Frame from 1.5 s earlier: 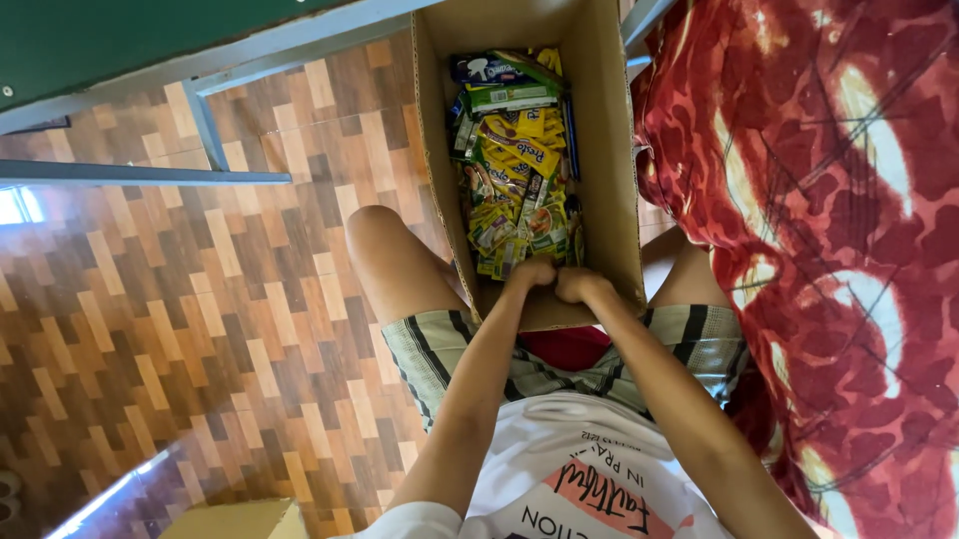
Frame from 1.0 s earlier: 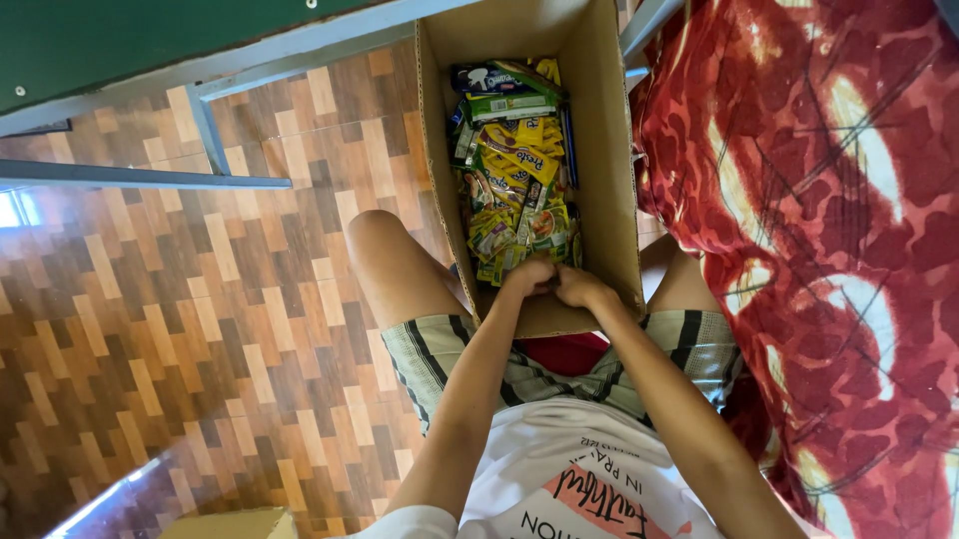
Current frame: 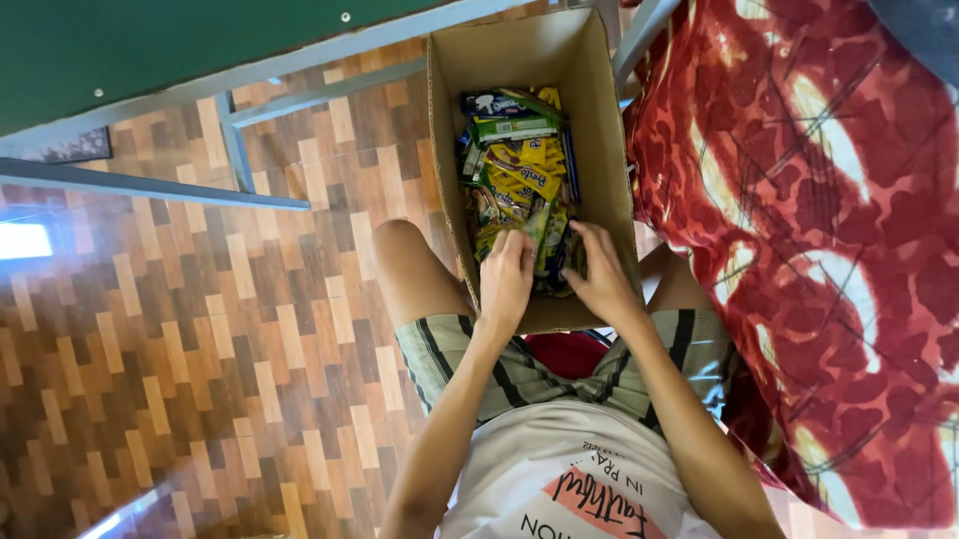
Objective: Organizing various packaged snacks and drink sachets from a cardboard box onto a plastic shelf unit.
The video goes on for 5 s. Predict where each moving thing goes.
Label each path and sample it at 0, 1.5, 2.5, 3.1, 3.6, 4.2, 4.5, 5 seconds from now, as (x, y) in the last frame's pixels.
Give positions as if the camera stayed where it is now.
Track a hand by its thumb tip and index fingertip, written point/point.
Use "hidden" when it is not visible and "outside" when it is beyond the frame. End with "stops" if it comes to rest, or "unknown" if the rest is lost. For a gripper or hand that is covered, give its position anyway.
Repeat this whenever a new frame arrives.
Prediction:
yellow-green Knorr sachets: (550, 243) (577, 307) (571, 328) (596, 343) (589, 340) (598, 353) (595, 348) (585, 316)
left hand: (521, 250)/(523, 245) (562, 298)/(545, 308) (565, 316)/(555, 313) (594, 326)/(585, 335) (573, 318)/(564, 323) (582, 325)/(564, 339) (578, 321)/(565, 336) (581, 343)/(575, 309)
right hand: (564, 273)/(574, 223) (585, 310)/(575, 294) (580, 327)/(576, 317) (612, 298)/(602, 325) (629, 297)/(616, 327) (599, 339)/(597, 325) (614, 322)/(603, 321) (605, 339)/(606, 303)

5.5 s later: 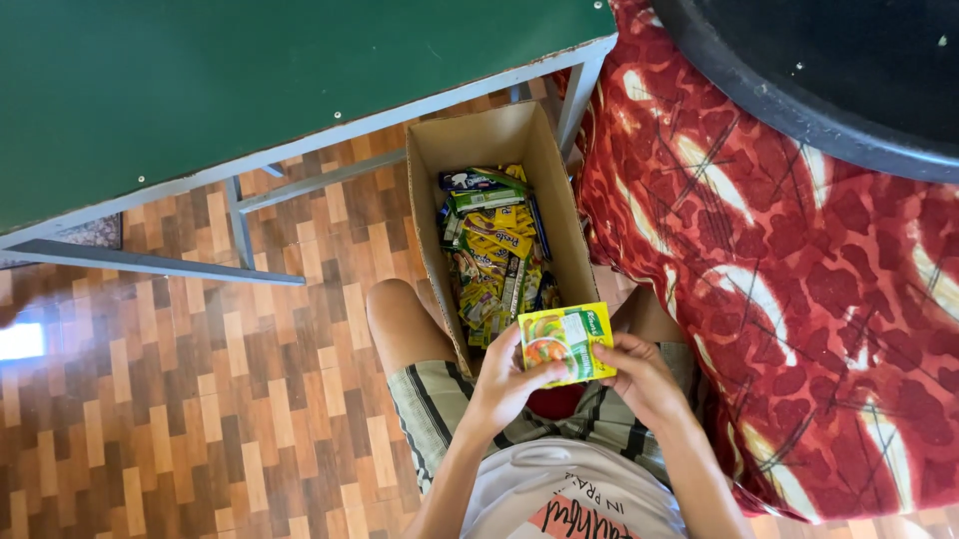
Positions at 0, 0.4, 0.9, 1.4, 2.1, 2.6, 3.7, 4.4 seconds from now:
yellow-green Knorr sachets: (566, 344) (569, 344) (579, 352) (658, 363) outside outside outside outside
left hand: (565, 365)/(556, 335) (564, 380)/(523, 303) (551, 390)/(550, 334) (598, 391)/(606, 325) outside outside outside outside
right hand: (599, 352)/(594, 349) (602, 347)/(601, 333) (613, 375)/(608, 323) (709, 384)/(712, 318) outside outside outside outside

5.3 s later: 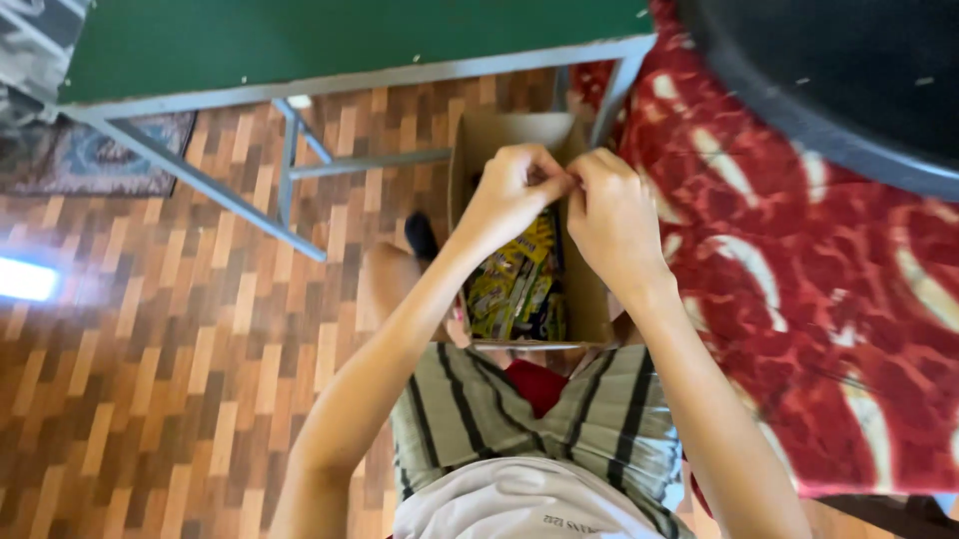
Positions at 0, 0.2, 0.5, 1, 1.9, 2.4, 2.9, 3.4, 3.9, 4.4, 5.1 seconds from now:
yellow-green Knorr sachets: hidden hidden hidden hidden (540, 254) (536, 273) (546, 272) (539, 263) (548, 256) (542, 265) (542, 273)
red patterned blanket: (802, 299) (802, 299) (802, 299) (802, 299) (802, 299) (802, 299) (802, 299) (760, 323) (709, 283) stops
left hand: (564, 176)/(560, 177) (546, 218)/(543, 218) (548, 272)/(544, 272) (548, 295)/(550, 295) (527, 253)/(533, 248) (530, 262)/(529, 263) (537, 278)/(536, 264) (533, 268)/(529, 255) (537, 260)/(535, 248) (533, 254)/(536, 254) (533, 274)/(538, 261)
right hand: (580, 185)/(575, 181) (556, 222)/(552, 215) (549, 269)/(548, 261) (548, 319)/(559, 304) (555, 264)/(557, 251) (548, 268)/(545, 264) (551, 275)/(550, 270) (706, 246)/(699, 234) (583, 248)/(590, 238) (547, 268)/(545, 261) (551, 262)/(546, 262)

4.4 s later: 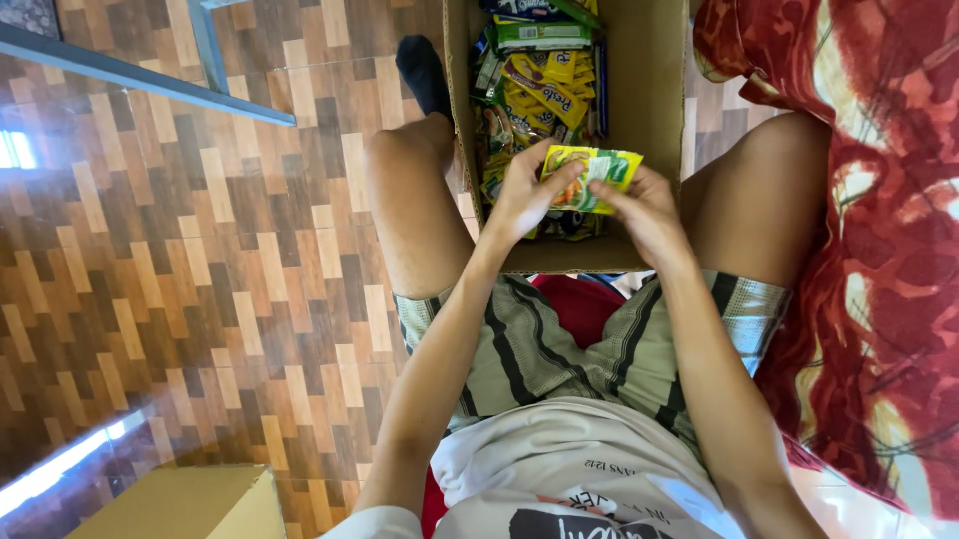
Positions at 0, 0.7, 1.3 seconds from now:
left hand: (580, 166)/(582, 162) (578, 194)/(585, 175) (558, 180)/(585, 156)

